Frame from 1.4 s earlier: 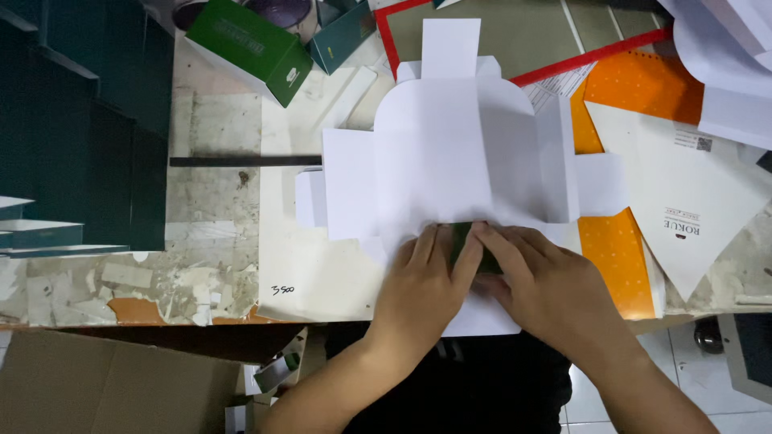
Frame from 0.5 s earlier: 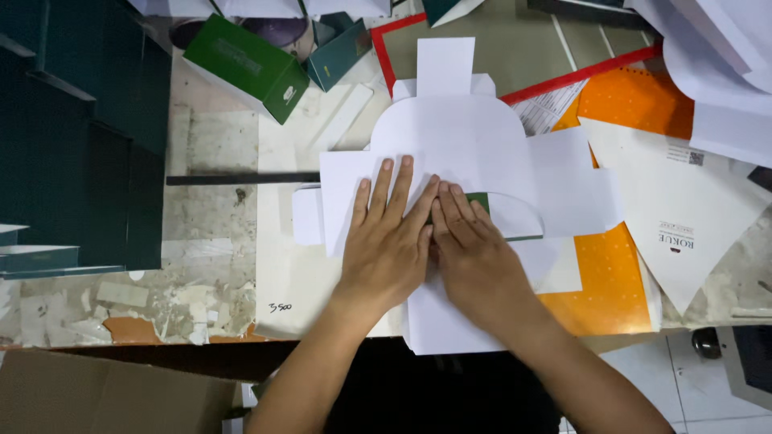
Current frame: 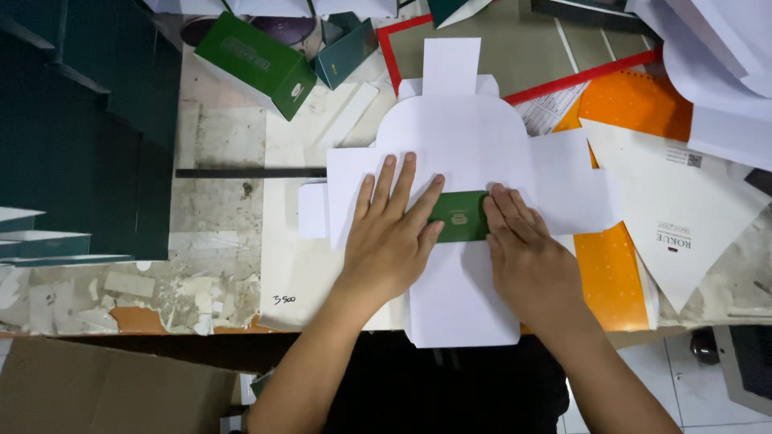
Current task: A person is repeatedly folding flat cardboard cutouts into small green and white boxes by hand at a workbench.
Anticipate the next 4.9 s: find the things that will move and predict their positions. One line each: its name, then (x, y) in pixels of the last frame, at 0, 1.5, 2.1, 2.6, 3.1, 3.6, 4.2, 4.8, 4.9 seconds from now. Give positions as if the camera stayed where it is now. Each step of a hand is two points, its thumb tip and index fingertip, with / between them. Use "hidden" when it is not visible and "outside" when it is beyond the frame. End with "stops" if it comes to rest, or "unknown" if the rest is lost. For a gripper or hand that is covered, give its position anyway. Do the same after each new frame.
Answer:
green and white cardboard box cutout: (456, 163) (464, 248) (458, 276) (457, 291) stops
left hand: (440, 223)/(440, 179) (395, 286)/(385, 228) (401, 287)/(406, 219) (408, 273)/(410, 226) (400, 279)/(408, 226) (430, 288)/(400, 230) (403, 291)/(421, 226) (419, 235)/(434, 237) (415, 233)/(431, 239)
right hand: (493, 232)/(487, 195) (540, 287)/(562, 218) (529, 285)/(561, 211) (515, 265)/(524, 239) (498, 306)/(516, 241) (517, 267)/(501, 235) (519, 267)/(506, 243) (514, 240)/(508, 238) (514, 238)/(508, 240)

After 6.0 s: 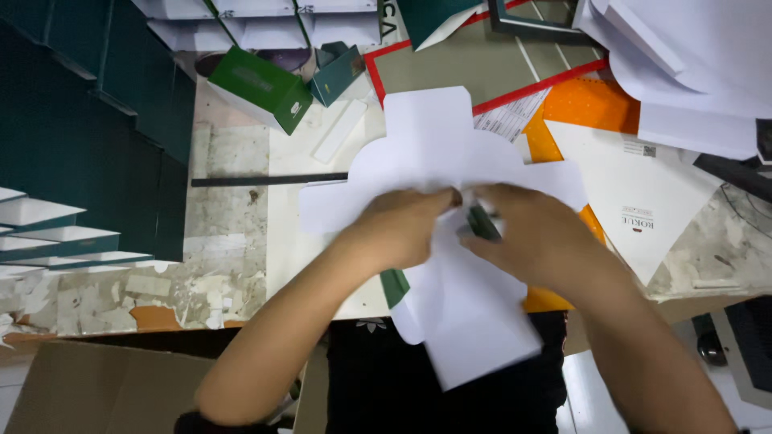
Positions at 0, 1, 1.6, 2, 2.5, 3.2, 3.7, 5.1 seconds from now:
green and white cardboard box cutout: (458, 283) (442, 214) (447, 233) (444, 229) (442, 234) (451, 237) (455, 194) (442, 205)
left hand: (420, 244)/(451, 203) (387, 233)/(380, 207) (392, 225)/(394, 215) (407, 257)/(387, 189) (410, 275)/(400, 228) (414, 223)/(427, 225) (409, 209)/(413, 158) (425, 180)/(420, 102)
right hand: (472, 242)/(476, 196) (494, 236)/(502, 220) (492, 214)/(493, 210) (491, 206)/(489, 219) (494, 265)/(494, 226) (484, 217)/(480, 221) (469, 168)/(521, 102) (464, 179)/(464, 144)

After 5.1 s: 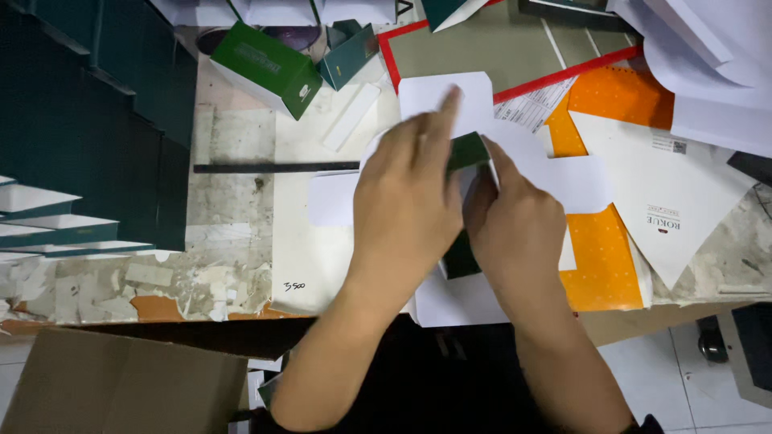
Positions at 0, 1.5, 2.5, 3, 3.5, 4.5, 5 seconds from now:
green and white cardboard box cutout: (466, 205) (459, 244) (466, 226) (368, 154) (468, 199) (453, 241) (448, 254)
left hand: (448, 178)/(451, 93) (427, 184)/(474, 132) (414, 248)/(424, 196) (364, 180)/(310, 150) (464, 216)/(394, 135) (430, 188)/(439, 185) (427, 191)/(489, 122)
right hand: (490, 177)/(491, 140) (483, 210)/(485, 153) (499, 181)/(465, 149) (469, 230)/(506, 162) (513, 184)/(500, 118) (477, 200)/(489, 141) (466, 213)/(470, 191)

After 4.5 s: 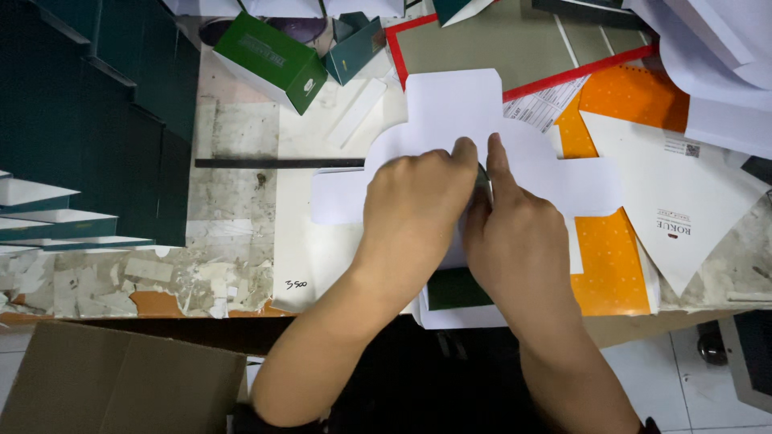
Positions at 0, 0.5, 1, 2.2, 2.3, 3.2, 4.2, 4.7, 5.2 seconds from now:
green and white cardboard box cutout: (458, 241) (454, 254) (455, 255) (445, 275) (442, 268) (459, 226) (206, 346) hidden hidden
green and white cardboard box cutout: (452, 127) (452, 127) (452, 127) (452, 127) (452, 127) (452, 127) (476, 181) (460, 189) (465, 181)
left hand: (436, 186)/(446, 183) (433, 189)/(500, 119) (428, 199)/(475, 129) (445, 222)/(448, 179) (418, 208)/(435, 166) (410, 221)/(423, 198) (235, 314)/(219, 321) (391, 322)/(385, 274) (403, 288)/(434, 263)
right hand: (485, 199)/(499, 138) (473, 212)/(477, 190) (475, 211)/(466, 185) (472, 221)/(434, 188) (431, 204)/(473, 179) (501, 195)/(490, 188) (477, 355)/(468, 283) (508, 322)/(481, 282) (538, 302)/(493, 263)

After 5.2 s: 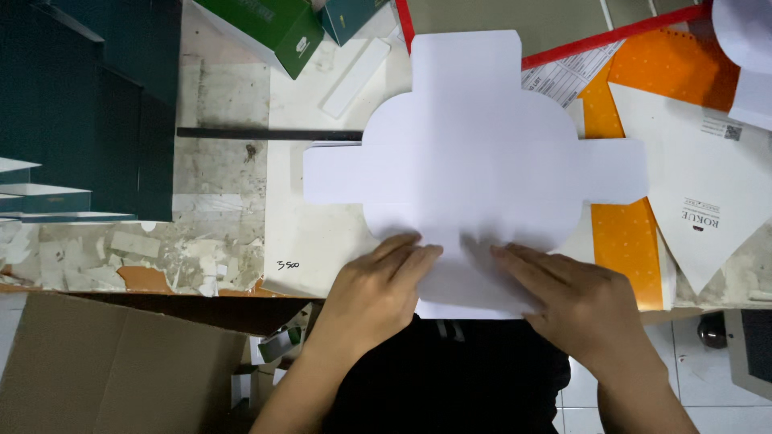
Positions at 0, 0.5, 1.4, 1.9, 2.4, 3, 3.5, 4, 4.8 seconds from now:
green and white cardboard box cutout: (470, 175) (472, 161) (477, 146) (479, 125) (475, 126) (462, 142) (442, 204) (473, 157) (465, 145)
left hand: (399, 276)/(434, 251) (421, 252)/(449, 223) (424, 206)/(459, 151) (431, 180)/(442, 137) (530, 236)/(496, 154) (458, 216)/(422, 149) (351, 235)/(321, 178) (407, 232)/(421, 232) (439, 285)/(457, 265)
right hand: (543, 295)/(498, 253) (502, 246)/(489, 218) (516, 194)/(502, 175) (432, 203)/(433, 166) (504, 185)/(510, 138) (501, 187)/(512, 142) (588, 210)/(560, 252) (503, 283)/(481, 273) (503, 265)/(488, 256)

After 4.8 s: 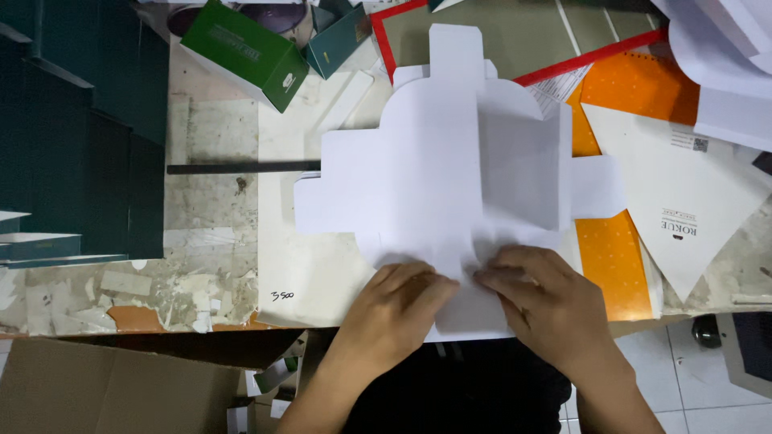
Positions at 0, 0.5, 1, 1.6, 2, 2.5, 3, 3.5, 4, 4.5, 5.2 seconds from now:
green and white cardboard box cutout: (449, 181) (459, 176) (453, 172) (451, 172) (453, 173) (454, 170) (452, 153) (454, 155) (453, 156) (426, 172) (444, 191)
left hand: (434, 311)/(450, 290) (429, 272)/(453, 255) (431, 260)/(443, 237) (434, 262)/(447, 239) (444, 287)/(449, 241) (437, 236)/(469, 208) (434, 208)/(439, 165) (435, 207)/(428, 157) (465, 249)/(425, 176) (265, 234)/(230, 160) (422, 265)/(430, 268)
right hand: (495, 285)/(480, 278) (494, 262)/(514, 217) (472, 271)/(460, 252) (491, 262)/(457, 255) (469, 281)/(476, 234) (502, 253)/(479, 196) (480, 204)/(473, 155) (481, 219)/(474, 180) (481, 221)/(476, 181) (521, 216)/(515, 227) (566, 227)/(525, 211)

